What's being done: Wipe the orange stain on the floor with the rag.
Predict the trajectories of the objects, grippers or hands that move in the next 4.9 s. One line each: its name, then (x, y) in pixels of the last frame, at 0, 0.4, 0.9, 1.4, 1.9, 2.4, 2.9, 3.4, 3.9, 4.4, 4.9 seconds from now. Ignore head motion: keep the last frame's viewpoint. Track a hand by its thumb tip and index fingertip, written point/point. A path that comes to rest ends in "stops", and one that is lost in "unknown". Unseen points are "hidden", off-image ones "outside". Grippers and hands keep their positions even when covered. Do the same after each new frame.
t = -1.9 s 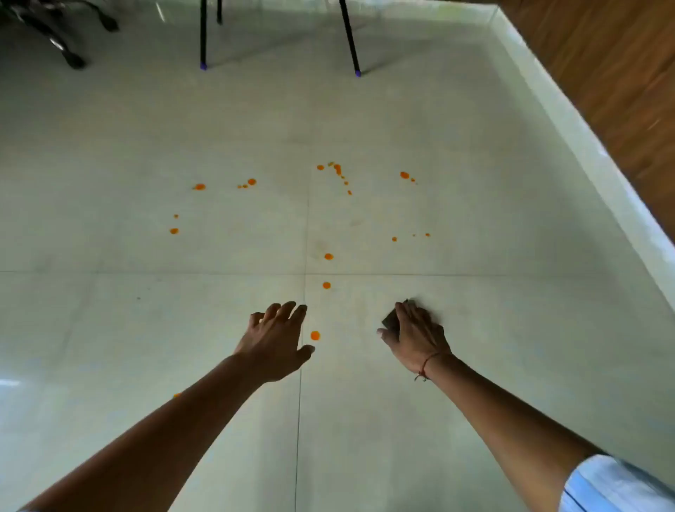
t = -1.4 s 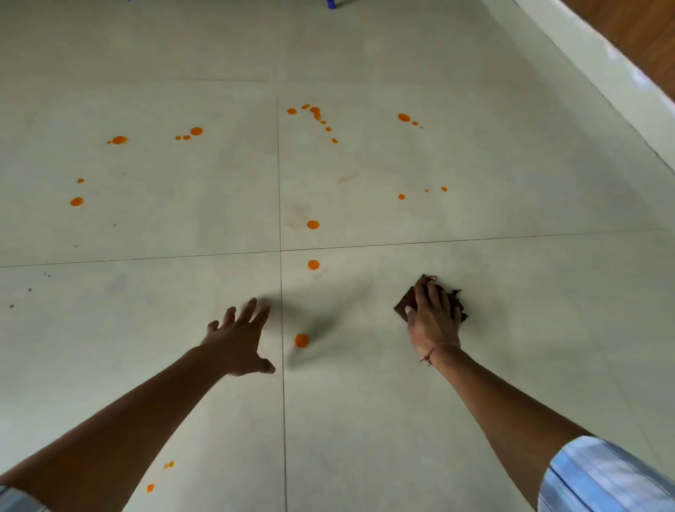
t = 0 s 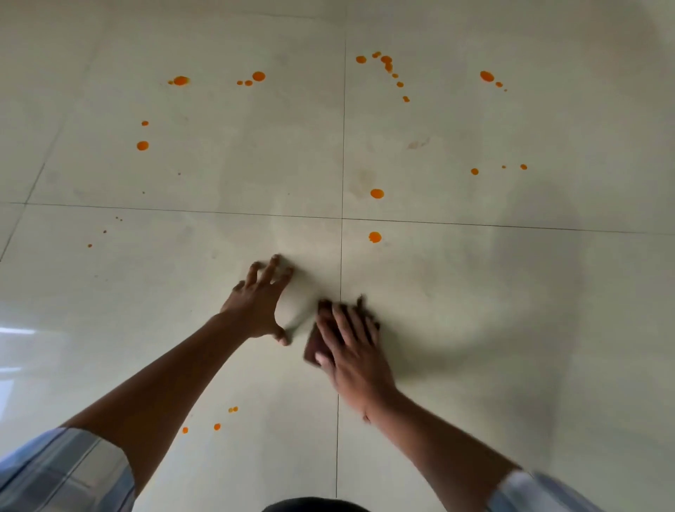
dark brown checked rag: (333, 334) (340, 346) (303, 333) (171, 350) (198, 439) (182, 374) (165, 462) (231, 402) (151, 418) (293, 357) (406, 244)
left hand: (286, 344)/(289, 262) (286, 342)/(290, 266) (162, 391)/(147, 353) (106, 442)/(89, 397) (124, 473)/(85, 402) (115, 482)/(83, 403) (109, 473)/(88, 399) (122, 455)/(98, 384) (96, 467)/(91, 390) (228, 361)/(218, 284) (313, 309)/(319, 234)
right hand: (323, 357)/(327, 320) (333, 374)/(332, 334) (299, 356)/(294, 323) (164, 378)/(154, 343) (202, 472)/(177, 439) (177, 404)/(171, 367) (168, 501)/(151, 463) (230, 434)/(215, 396) (147, 458)/(137, 420) (293, 381)/(288, 343) (391, 248)/(406, 227)

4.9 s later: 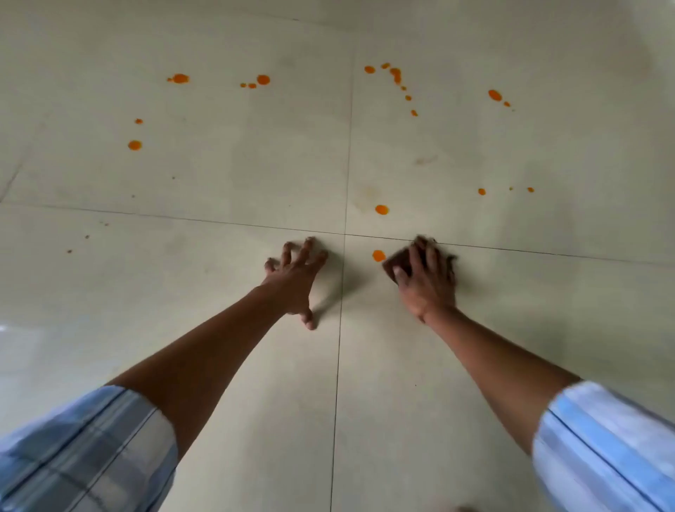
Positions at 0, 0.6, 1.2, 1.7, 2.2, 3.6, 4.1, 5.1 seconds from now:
dark brown checked rag: (411, 265) (387, 302) (349, 251) (373, 260) (365, 200) (197, 178) (85, 210) (166, 158)
left hand: (312, 331)/(322, 250) (311, 327)/(323, 246) (306, 315)/(310, 240) (308, 283)/(306, 210) (301, 280)/(297, 208) (140, 245)/(90, 183) (76, 293)/(21, 225) (106, 227)/(66, 163)
right hand: (396, 269)/(411, 247) (387, 324)/(374, 291) (343, 265)/(340, 232) (372, 280)/(361, 251) (355, 213)/(357, 189) (187, 192)/(184, 167) (84, 231)/(68, 202) (159, 170)/(157, 150)

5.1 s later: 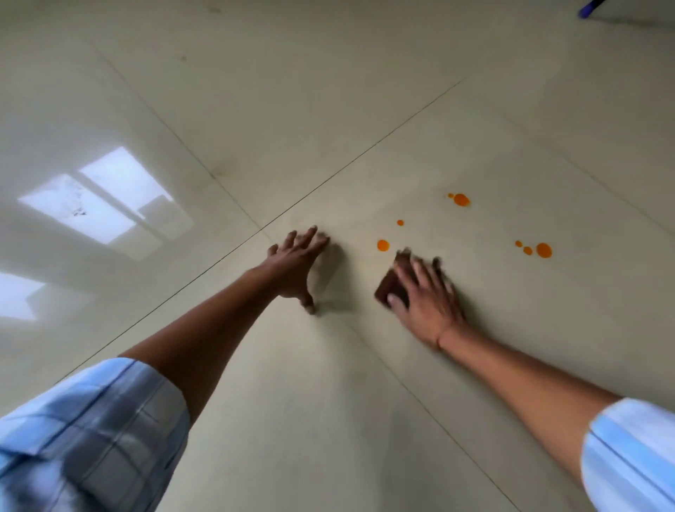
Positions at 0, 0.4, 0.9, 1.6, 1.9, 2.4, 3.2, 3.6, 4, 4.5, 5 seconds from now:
dark brown checked rag: (402, 282) (412, 256) (362, 252) (391, 296) (459, 294) (480, 243) (471, 198) (444, 189) (461, 215) (494, 250) (553, 278)
left hand: (313, 314)/(324, 234) (334, 316)/(342, 233) (332, 313)/(338, 229) (345, 317)/(337, 230) (380, 330)/(405, 246) (402, 261)/(414, 189) (400, 258)/(403, 180) (381, 252)/(407, 178) (399, 250)/(420, 180) (442, 264)/(470, 197) (445, 264)/(474, 196)
right hand: (389, 295)/(397, 264) (401, 265)/(410, 237) (351, 267)/(355, 232) (386, 315)/(373, 277) (449, 313)/(446, 274) (469, 250)/(479, 220) (456, 204)/(470, 185) (432, 199)/(442, 181) (451, 225)/(462, 206) (480, 263)/(490, 237) (537, 285)/(555, 264)

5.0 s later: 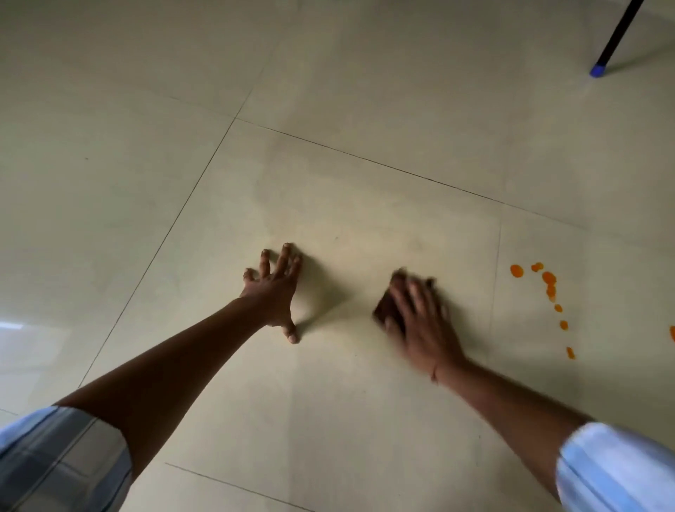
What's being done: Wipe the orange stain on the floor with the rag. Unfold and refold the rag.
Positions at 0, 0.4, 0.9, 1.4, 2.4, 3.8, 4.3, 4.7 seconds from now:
dark brown checked rag: (399, 302) (399, 285) (400, 277) (436, 363) (488, 352) (491, 435) hidden hidden
left hand: (294, 344)/(294, 251) (292, 344)/(306, 254) (343, 334)/(362, 250) (358, 343)/(384, 262) (402, 370)/(432, 294) (461, 412)/(485, 341) unknown
right hand: (387, 319)/(396, 284) (386, 297)/(398, 266) (391, 292)/(403, 262) (422, 390)/(429, 345) (476, 367)/(495, 334) (494, 438)/(483, 418) unknown

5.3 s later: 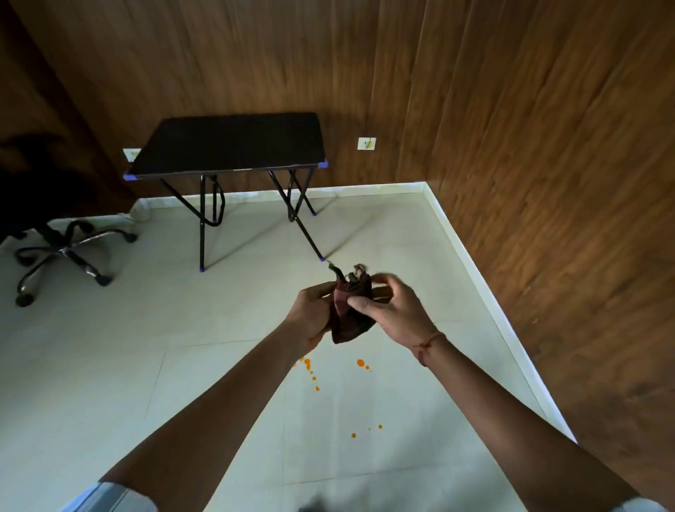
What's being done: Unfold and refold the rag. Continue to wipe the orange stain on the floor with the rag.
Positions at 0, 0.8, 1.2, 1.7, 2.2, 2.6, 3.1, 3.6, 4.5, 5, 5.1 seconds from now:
dark brown checked rag: (350, 306) (366, 200) (395, 232) (396, 269) (385, 304) (382, 345) (369, 392) (373, 409) (347, 410) (357, 459) (374, 446)
left hand: (340, 300)/(354, 293) (353, 181)/(365, 185) (378, 224)/(381, 226) (387, 257)/(360, 258) (374, 300)/(364, 295) (371, 343)/(368, 334) (374, 429)/(354, 417) (368, 459)/(337, 433) (357, 466)/(324, 438) (344, 476)/(324, 439) (345, 475)/(325, 439)
right hand: (348, 303)/(364, 280) (378, 211)/(374, 200) (386, 222)/(381, 225) (389, 253)/(385, 240) (389, 298)/(395, 297) (386, 340)/(386, 342) (378, 387)/(365, 386) (375, 417)/(365, 405) (348, 423)/(340, 409) (365, 473)/(351, 461) (383, 460)/(366, 449)

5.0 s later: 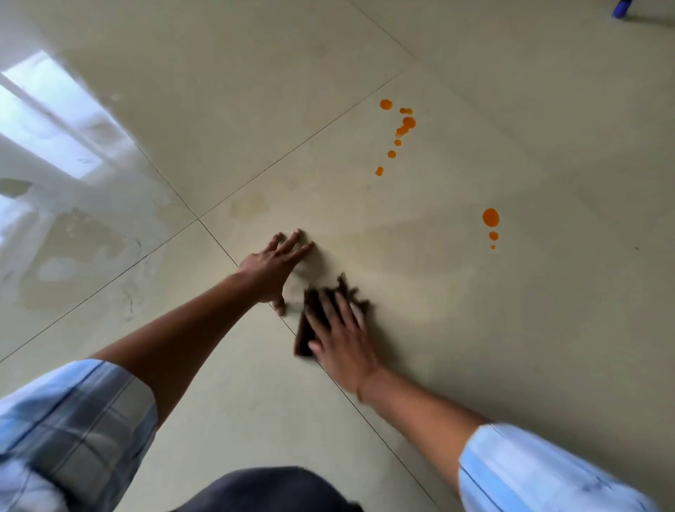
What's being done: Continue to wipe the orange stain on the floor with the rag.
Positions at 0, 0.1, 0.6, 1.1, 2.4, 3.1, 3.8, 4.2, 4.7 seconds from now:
dark brown checked rag: (324, 321) (368, 340) (378, 278) (289, 267) (402, 269) (496, 263) (468, 225) (466, 228) (468, 186)
left hand: (280, 313)/(309, 237) (282, 315)/(310, 238) (285, 315)/(264, 248) (252, 330)/(232, 251) (327, 294)/(341, 216) (438, 290)/(444, 223) (423, 271)/(433, 201) (408, 258)/(415, 195) (387, 245)/(372, 171)
right hand: (314, 350)/(313, 311) (357, 373)/(351, 328) (361, 292)/(370, 262) (280, 284)/(283, 252) (391, 284)/(393, 253) (487, 278)/(484, 250) (460, 238)/(458, 211) (460, 246)/(455, 217) (458, 194)/(465, 171)

